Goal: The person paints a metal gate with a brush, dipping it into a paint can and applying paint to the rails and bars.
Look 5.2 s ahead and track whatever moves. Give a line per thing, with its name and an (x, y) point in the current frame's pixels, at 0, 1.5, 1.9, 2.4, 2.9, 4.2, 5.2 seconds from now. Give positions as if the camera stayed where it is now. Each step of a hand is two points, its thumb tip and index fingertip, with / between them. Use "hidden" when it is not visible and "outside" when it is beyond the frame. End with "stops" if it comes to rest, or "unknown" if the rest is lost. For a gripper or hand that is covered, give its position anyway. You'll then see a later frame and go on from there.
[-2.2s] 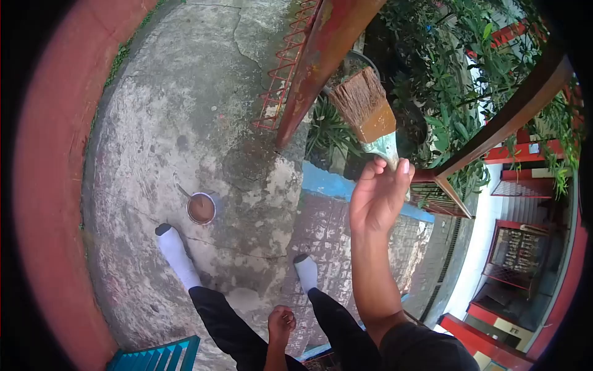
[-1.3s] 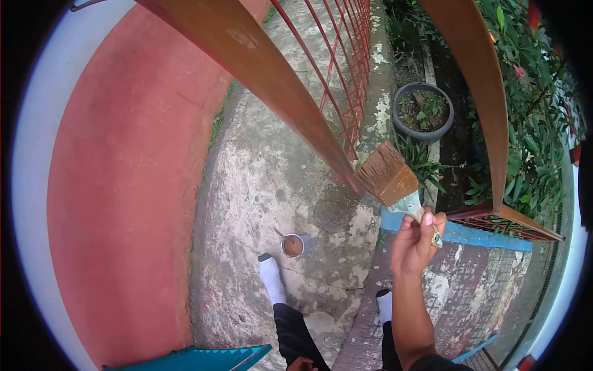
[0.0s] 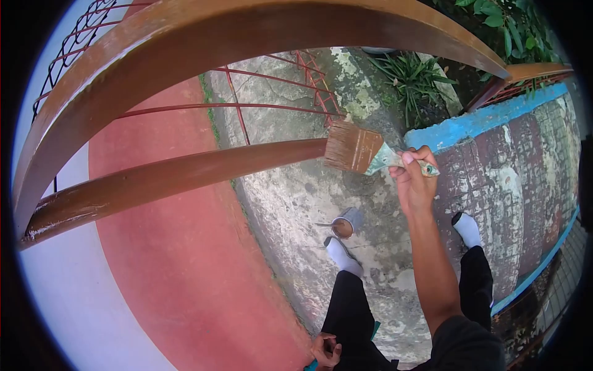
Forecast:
wide paintbrush with pale green handle: (375, 156) (356, 157) (387, 154) (378, 154) (400, 172) (374, 152) (369, 167)
left hand: (338, 341)/(331, 337) (329, 336)/(322, 331) (328, 336)/(321, 331) (328, 334)/(322, 331) (327, 333)/(321, 330) (327, 331)/(323, 329) (329, 327)/(323, 325)
right hand: (406, 155)/(413, 158) (380, 160)/(383, 163) (403, 158)/(405, 162) (391, 155)/(394, 157) (435, 179)/(428, 174) (394, 154)/(388, 153) (396, 174)/(387, 172)

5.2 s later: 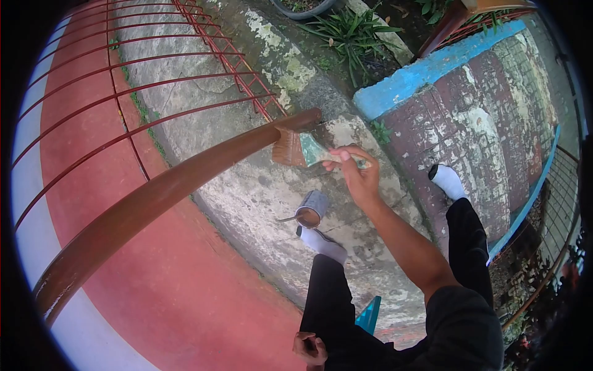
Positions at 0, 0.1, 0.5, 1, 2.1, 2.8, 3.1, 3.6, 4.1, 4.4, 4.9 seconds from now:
wide paintbrush with pale green handle: (309, 150) (320, 158) (319, 124) (304, 129) (309, 117) (321, 112) (324, 113) (320, 110) (317, 107) (342, 119) (373, 129)
left hand: (319, 337)/(313, 335) (318, 337)/(313, 334) (319, 337)/(312, 334) (319, 336)/(313, 334) (323, 338)/(318, 336) (339, 337)/(333, 337) (345, 336)/(339, 337) (352, 333)/(345, 333) (356, 335)/(350, 335) (350, 344)/(345, 344) (349, 337)/(343, 338)
right hand: (345, 151)/(334, 150) (360, 153)/(347, 153) (345, 122)/(337, 121) (345, 119)/(337, 118) (341, 109)/(335, 108) (351, 97)/(347, 96) (339, 104)/(338, 104) (347, 98)/(346, 100) (349, 100)/(350, 99) (376, 116)/(376, 115) (413, 128)/(411, 128)

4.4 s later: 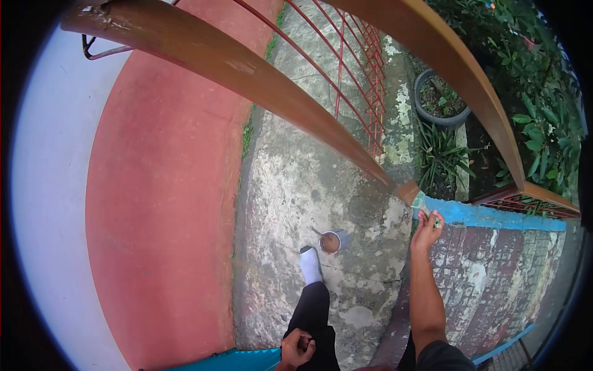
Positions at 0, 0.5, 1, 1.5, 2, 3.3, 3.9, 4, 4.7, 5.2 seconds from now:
wide paintbrush with pale green handle: (417, 199) (430, 216) (447, 237) (503, 148) (557, 72) hidden hidden hidden hidden (336, 279)
left hand: (314, 340)/(310, 339) (313, 337)/(308, 335) (309, 331)/(304, 330) (288, 315)/(284, 315) (277, 311)/(274, 310) (322, 320)/(316, 322) (321, 322)/(316, 323) (322, 322)/(318, 324) (365, 339)/(359, 332) (382, 346)/(378, 344)
right hand: (435, 211)/(434, 212) (450, 229)/(448, 230) (476, 297)/(474, 279) (469, 272)/(495, 275) (495, 333)/(538, 336) unknown

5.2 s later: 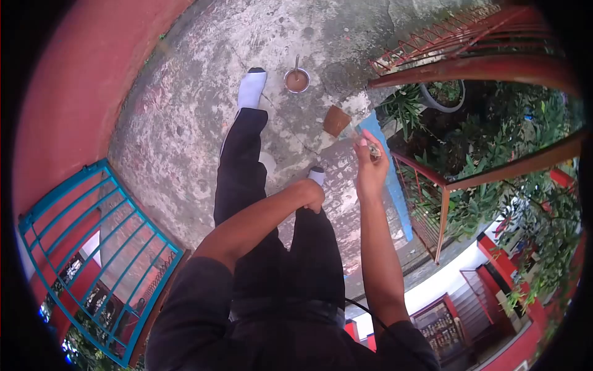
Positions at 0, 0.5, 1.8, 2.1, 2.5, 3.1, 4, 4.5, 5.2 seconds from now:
wide paintbrush with pale green handle: (347, 129) (298, 77) (281, 75) (283, 78) (295, 81) (302, 82) stops
left hand: (317, 212)/(309, 207) (308, 164)/(310, 167) (301, 172)/(307, 170) (302, 169)/(308, 167) (302, 179)/(306, 176) (300, 189)/(304, 186) (301, 193)/(306, 190) (299, 189)/(306, 186) (299, 192)/(303, 190)
right hand: (364, 140)/(363, 133) (308, 86)/(308, 83) (284, 78)/(284, 77) (289, 82)/(287, 80) (306, 87)/(305, 84) (313, 92)/(313, 88) (315, 95)/(316, 91) stops

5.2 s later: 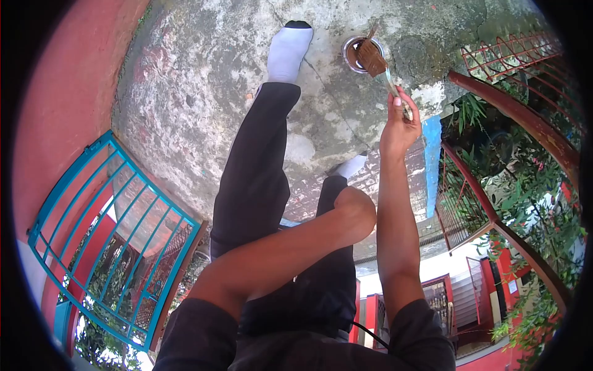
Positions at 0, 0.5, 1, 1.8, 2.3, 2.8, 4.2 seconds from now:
wide paintbrush with pale green handle: (381, 70) (390, 69) (387, 77) (443, 129) (501, 197) (540, 233) (494, 228)
left hand: (348, 229)/(353, 224) (344, 229)/(351, 224) (344, 229)/(349, 226) (355, 238)/(336, 229) (345, 277)/(334, 273) (327, 273)/(312, 278) (315, 256)/(301, 264)
right hand: (399, 99)/(401, 93) (411, 104)/(412, 96) (409, 106)/(402, 100) (455, 163)/(449, 149) (489, 225)/(489, 213) (522, 254)/(524, 242) (482, 249)/(482, 241)

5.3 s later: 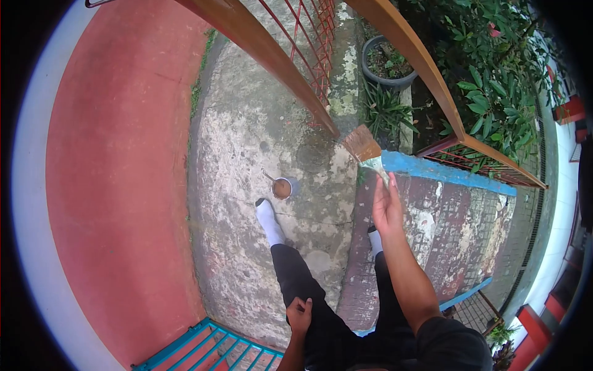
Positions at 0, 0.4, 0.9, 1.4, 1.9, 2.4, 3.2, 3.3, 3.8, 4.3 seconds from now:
wide paintbrush with pale green handle: (370, 159) (339, 138) (330, 134) (322, 138) (329, 144) (331, 138) (361, 147) (360, 141) (360, 134) (356, 131)
left hand: (309, 299)/(305, 309) (299, 297)/(295, 307) (275, 295)/(271, 305) (270, 291)/(264, 302) (270, 287)/(264, 298) (272, 285)/(266, 295) (275, 265)/(266, 276) (269, 270)/(261, 275) (273, 262)/(266, 265) (273, 266)/(265, 274)
right hand: (392, 181)/(387, 173) (349, 169)/(353, 162) (336, 163)/(340, 158) (330, 168)/(333, 162) (336, 170)/(339, 165) (342, 164)/(344, 159) (377, 150)/(371, 151) (375, 143)/(370, 146) (374, 131)/(370, 136) (370, 126)/(366, 132)

